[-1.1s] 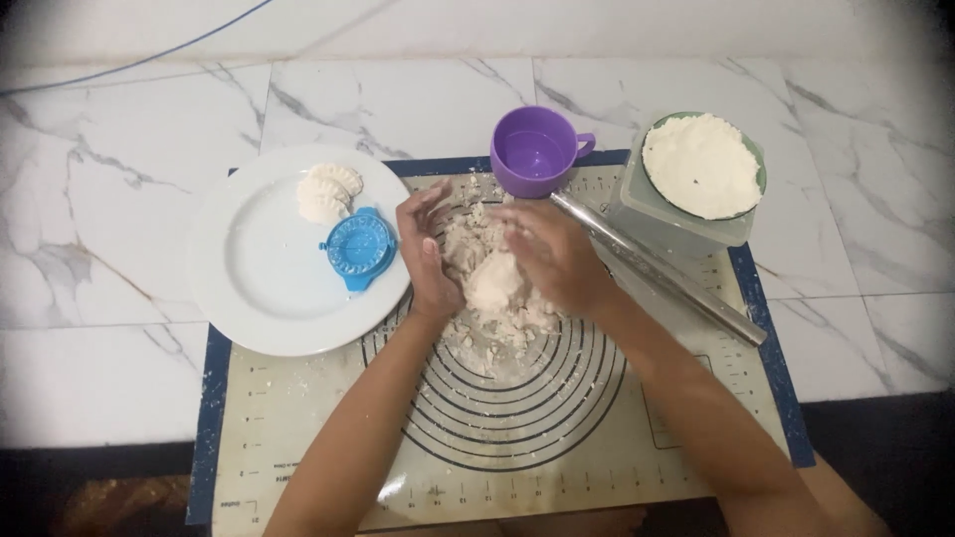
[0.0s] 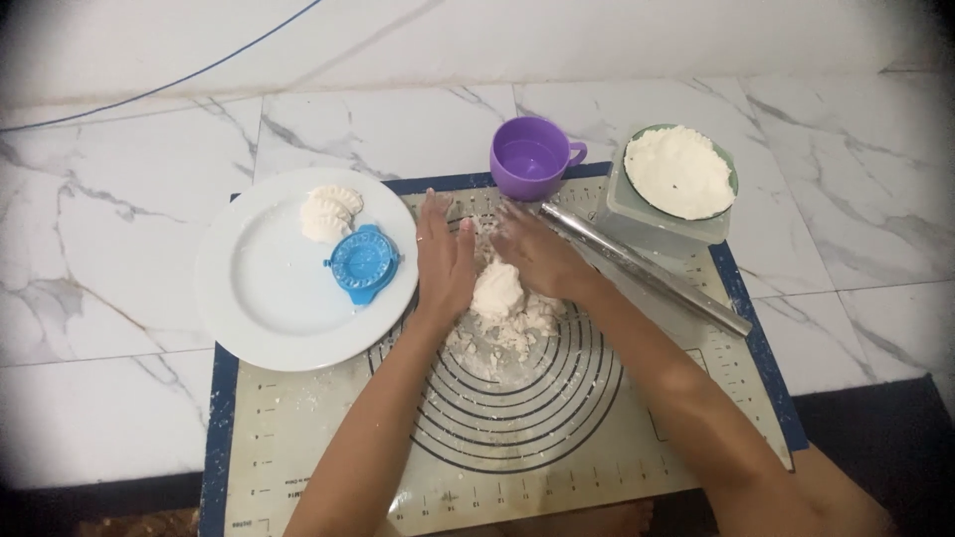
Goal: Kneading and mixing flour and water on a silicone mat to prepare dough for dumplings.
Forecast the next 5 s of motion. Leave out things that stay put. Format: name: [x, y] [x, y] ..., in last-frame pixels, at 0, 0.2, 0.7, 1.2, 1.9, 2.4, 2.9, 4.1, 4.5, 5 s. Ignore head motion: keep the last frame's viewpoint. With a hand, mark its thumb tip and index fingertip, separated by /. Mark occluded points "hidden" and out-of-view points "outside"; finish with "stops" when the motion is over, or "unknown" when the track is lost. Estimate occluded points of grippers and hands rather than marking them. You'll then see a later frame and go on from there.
purple plastic cup: [530, 157] [530, 157] [530, 157] [530, 160] [514, 176] [497, 176] [514, 161] stops
left hand: [463, 219]/[440, 185] [466, 221]/[443, 186] [474, 219]/[443, 192] [472, 216]/[445, 194] [463, 212]/[444, 186] [462, 213]/[447, 185] [460, 211]/[450, 185] [493, 210]/[485, 226] [509, 225]/[485, 220] [526, 299]/[471, 219]
right hand: [485, 234]/[470, 238] [482, 231]/[467, 231] [509, 217]/[497, 205] [532, 196]/[536, 190] [518, 211]/[522, 219] [504, 210]/[490, 208] [524, 202]/[518, 200] [484, 353]/[491, 242] [473, 349]/[488, 250] [481, 353]/[490, 241]

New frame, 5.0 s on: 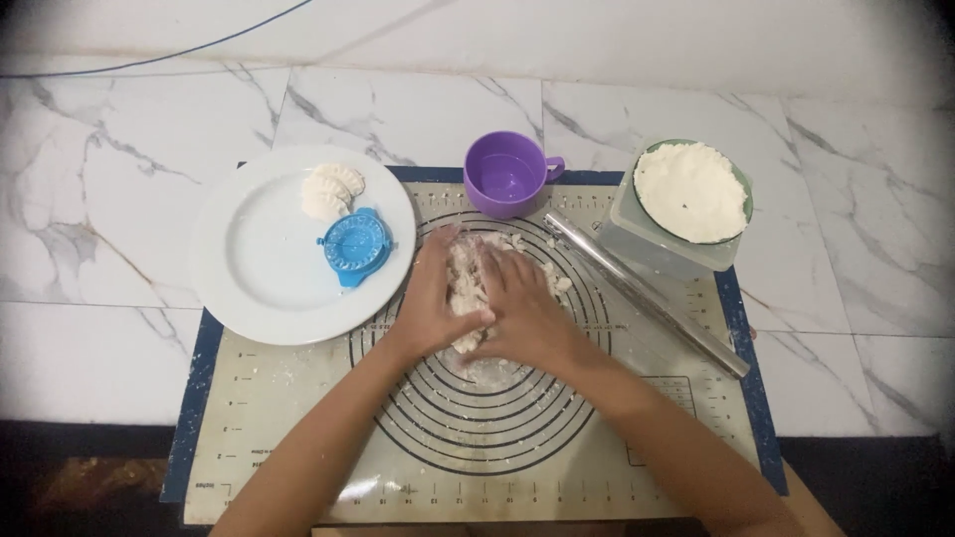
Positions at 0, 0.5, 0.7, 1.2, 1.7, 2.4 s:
left hand: [502, 310]/[462, 223] [496, 374]/[466, 240] [494, 357]/[468, 237] [498, 326]/[480, 248] [500, 299]/[483, 262] [497, 298]/[467, 245]
right hand: [458, 359]/[479, 247] [482, 346]/[503, 240] [489, 338]/[500, 244] [494, 326]/[495, 256] [499, 318]/[496, 257] [506, 350]/[496, 253]

